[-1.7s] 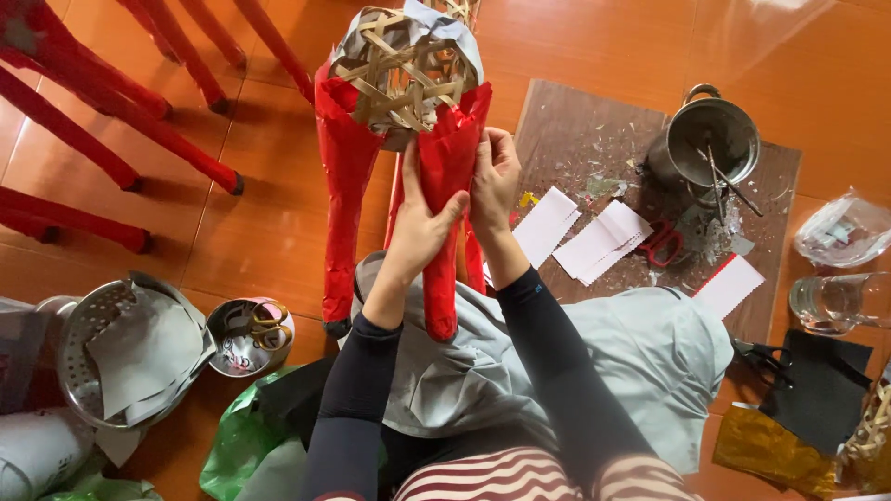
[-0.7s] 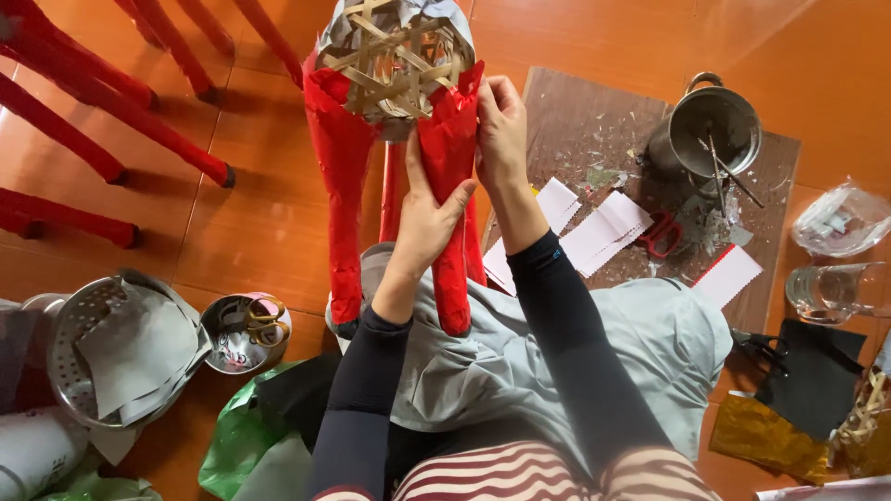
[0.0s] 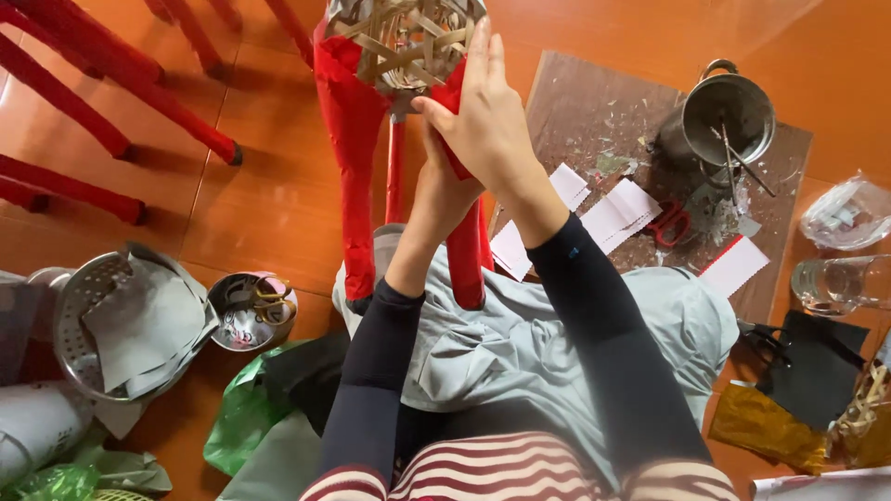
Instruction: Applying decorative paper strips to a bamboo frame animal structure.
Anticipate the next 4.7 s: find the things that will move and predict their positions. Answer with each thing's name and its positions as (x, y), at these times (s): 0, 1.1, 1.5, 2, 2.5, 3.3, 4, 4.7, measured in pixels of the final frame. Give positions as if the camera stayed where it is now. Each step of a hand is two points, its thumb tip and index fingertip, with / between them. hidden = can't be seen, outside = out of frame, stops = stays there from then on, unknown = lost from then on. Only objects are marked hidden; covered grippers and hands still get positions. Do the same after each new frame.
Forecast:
bamboo horse frame with red legs: (400, 70) (379, 59) stops
glue brush stick: (728, 164) (728, 164) (745, 140) (762, 115) (705, 149) (551, 218) (558, 274) (582, 186)
red and white paper strip: (560, 195) (560, 195) (590, 187) (604, 188) (569, 196) (536, 202) (550, 192) (565, 193)
left hand: (498, 162)/(432, 102) (488, 251)/(506, 242) (531, 235)/(524, 218) (526, 231)/(519, 215) (529, 236)/(523, 227) (521, 245)/(520, 250) (524, 232)/(529, 234) (516, 245)/(517, 234)
right hand: (421, 101)/(492, 17) (546, 180)/(548, 178) (632, 201)/(626, 184) (714, 185)/(725, 160) (679, 185)/(665, 180) (568, 272)/(561, 246) (572, 329)/(568, 306) (579, 235)/(582, 213)

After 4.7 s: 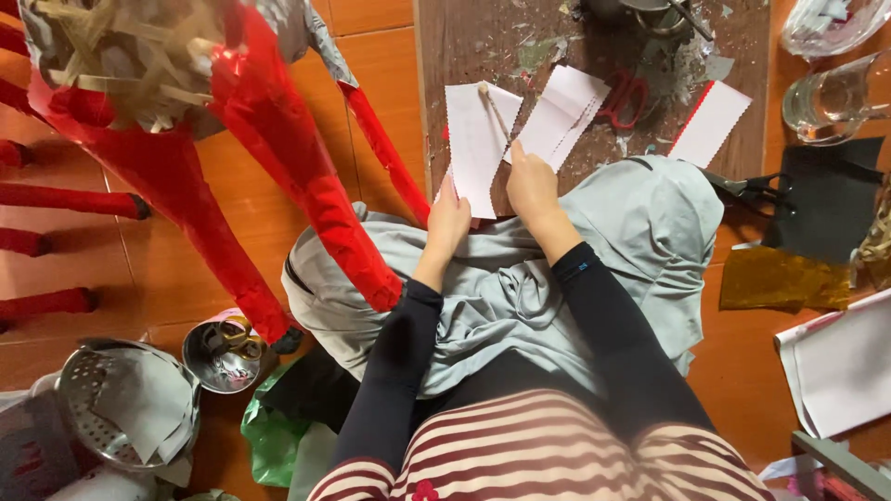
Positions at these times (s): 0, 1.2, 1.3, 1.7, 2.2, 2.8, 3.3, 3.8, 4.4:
bamboo horse frame with red legs: (164, 84) (164, 84) (164, 84) (164, 84) (164, 84) (155, 75) (151, 81) (137, 93) (123, 104)
glue brush stick: (498, 118) (624, 25) stops
red and white paper strip: (471, 146) (462, 251) (426, 277) (116, 236) (118, 163) (145, 147) (150, 150) (137, 152) (111, 145)
left hand: (463, 197)/(461, 183) (444, 270)/(441, 261) (399, 307)/(391, 298) (59, 248)/(75, 231) (55, 172)/(91, 171) (62, 141)/(109, 122) (55, 144)/(103, 88) (67, 137)/(104, 81) (160, 258)/(124, 240)
right hand: (520, 166)/(516, 140) (475, 206)/(462, 185) (460, 202)/(455, 187) (304, 119)/(291, 121) (307, 66)/(302, 81) (303, 73)/(294, 81) (298, 83)/(260, 107) (303, 98)/(287, 47) (370, 136)/(362, 98)

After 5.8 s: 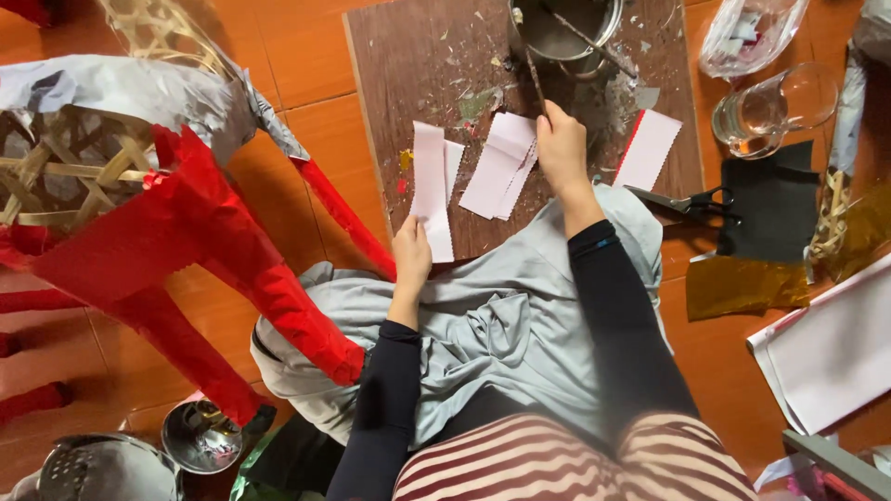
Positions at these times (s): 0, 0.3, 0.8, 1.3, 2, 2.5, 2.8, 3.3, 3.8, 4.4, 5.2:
glue brush stick: (532, 67) (523, 89) (406, 176) (428, 249) (415, 173) (408, 155) (315, 162) (315, 166) hidden hidden (507, 144)
red and white paper strip: (432, 191) (418, 189) (412, 192) (412, 188) (411, 186) (410, 185) (395, 157) (393, 159) (414, 180) (420, 179) (419, 172)
left hand: (421, 222)/(422, 222) (414, 215)/(425, 212) (431, 229)/(421, 206) (431, 229)/(437, 219) (419, 223)/(430, 214) (420, 223)/(431, 216) (412, 222)/(425, 214) (411, 224)/(424, 217) (423, 217)/(433, 211) (427, 216)/(436, 205) (430, 220)/(417, 197)
right hand: (541, 112)/(538, 104) (536, 113)/(522, 121) (464, 196)/(447, 182) (486, 274)/(468, 258) (463, 213)/(449, 187) (442, 188)/(424, 164) (387, 202)/(357, 175) (384, 201)/(354, 175) (424, 147)/(404, 131) (472, 185)/(479, 159) (451, 218)/(450, 213)

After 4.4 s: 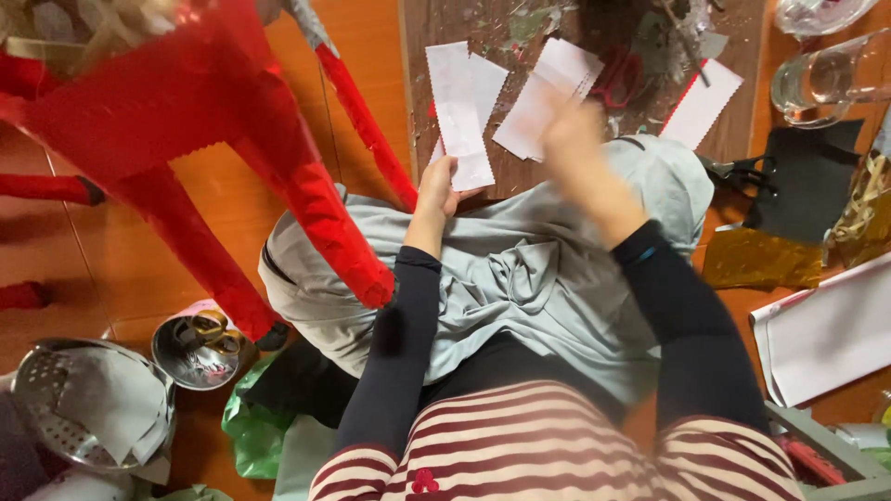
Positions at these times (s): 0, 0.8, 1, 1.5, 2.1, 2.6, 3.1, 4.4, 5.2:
glue brush stick: hidden (570, 86) (570, 86) (545, 92) (543, 67) outside outside outside outside
red and white paper strip: (458, 116) (464, 105) (463, 98) (463, 102) (473, 105) (489, 136) (497, 153) (465, 201) (467, 211)
short red and white paper strip: (548, 92) (548, 92) (548, 92) (548, 92) (549, 85) outside (551, 14) outside outside
left hand: (455, 160)/(465, 149) (466, 164)/(455, 136) (467, 166)/(465, 156) (457, 161)/(462, 152) (449, 141)/(455, 128) (454, 164)/(459, 154) (459, 186)/(462, 176) (437, 218)/(443, 202) (438, 229)/(446, 213)
right hand: (524, 129)/(536, 100) (492, 164)/(492, 158) (493, 167)/(495, 155) (581, 115)/(581, 111) (579, 98)/(577, 94) (604, 25)/(595, 21) (579, 36)/(580, 22) (630, 24)/outside (621, 22)/(614, 6)

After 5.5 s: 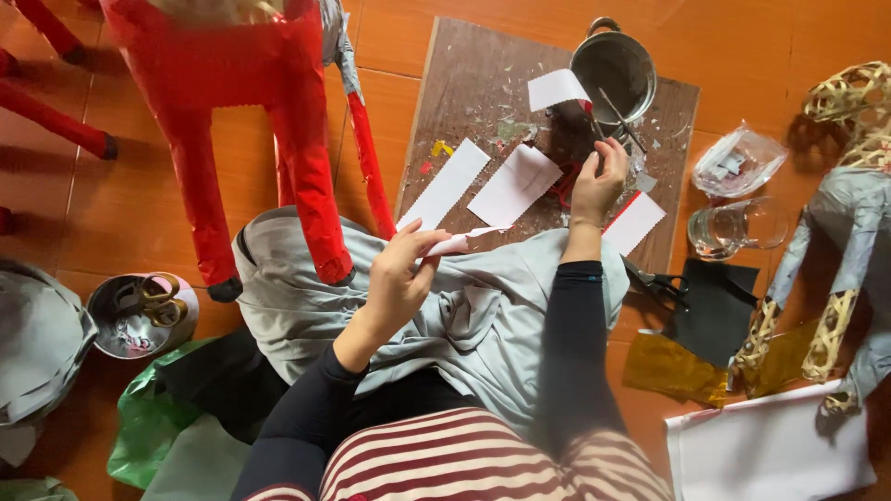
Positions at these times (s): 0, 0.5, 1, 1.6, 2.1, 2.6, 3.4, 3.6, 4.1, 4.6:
bamboo horse frame with red legs: (223, 39) (223, 39) (223, 39) (223, 39) (255, 7) (259, 11) (263, 5) outside outside (320, 62)
red and white paper strip: (230, 67) (230, 67) (230, 67) (230, 67) (230, 67) (230, 67) (282, 86) (279, 81) (281, 84) hidden
red and white paper strip: (464, 239) (453, 234) (360, 189) (252, 12) (270, 16) (279, 29) (283, 26) (280, 17) (280, 20) hidden
left hand: (434, 252)/(445, 236) (424, 246)/(435, 231) (286, 220)/(284, 206) (104, 15)/outside (155, 37)/outside (169, 49)/(174, 4) (180, 50)/(232, 47) (173, 52)/(227, 48) (270, 215)/(254, 147) (284, 186)/(277, 165)
right hand: (595, 156)/(596, 145) (571, 157)/(581, 137) (438, 194)/(435, 185) (379, 2)/(381, 30) (379, 21)/outside (375, 24)/outside (382, 50)/(374, 14) (382, 49)/(382, 8) (348, 233)/(345, 165) (375, 192)/(372, 171)

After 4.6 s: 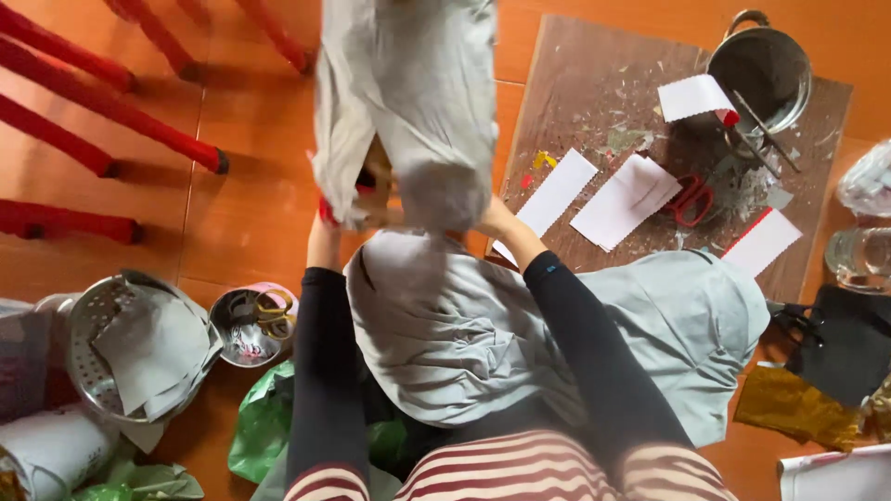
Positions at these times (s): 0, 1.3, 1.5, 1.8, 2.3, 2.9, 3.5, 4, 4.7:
bamboo horse frame with red legs: (406, 97) (364, 105) stops
glue brush stick: (749, 145) (749, 145) (749, 145) (749, 145) (749, 145) (749, 145) (749, 145) (741, 137) (667, 158)
red and white paper strip: (550, 199) (546, 227) (548, 230) (550, 228) (549, 229) (595, 213) (595, 213) (595, 213) (580, 216)
short red and white paper strip: (696, 99) (696, 99) (696, 99) (684, 112) (608, 168) (535, 224) (558, 253) (591, 229) (587, 222)
left hand: (357, 209)/(350, 187) (484, 256)/(481, 246) (511, 253)/(506, 254) (511, 248)/(505, 245) (510, 242)/(512, 245) (522, 247)/(526, 220) (545, 257)/(556, 244) (569, 249)/(574, 242) (506, 251)/(488, 232)
right hand: (447, 215)/(444, 193) (528, 253)/(527, 239) (610, 190)/(610, 177) (687, 156)/(689, 126) (628, 215)/(621, 184) (561, 261)/(555, 251) (577, 266)/(569, 256) (755, 145)/(747, 136) (663, 178)/(670, 166)

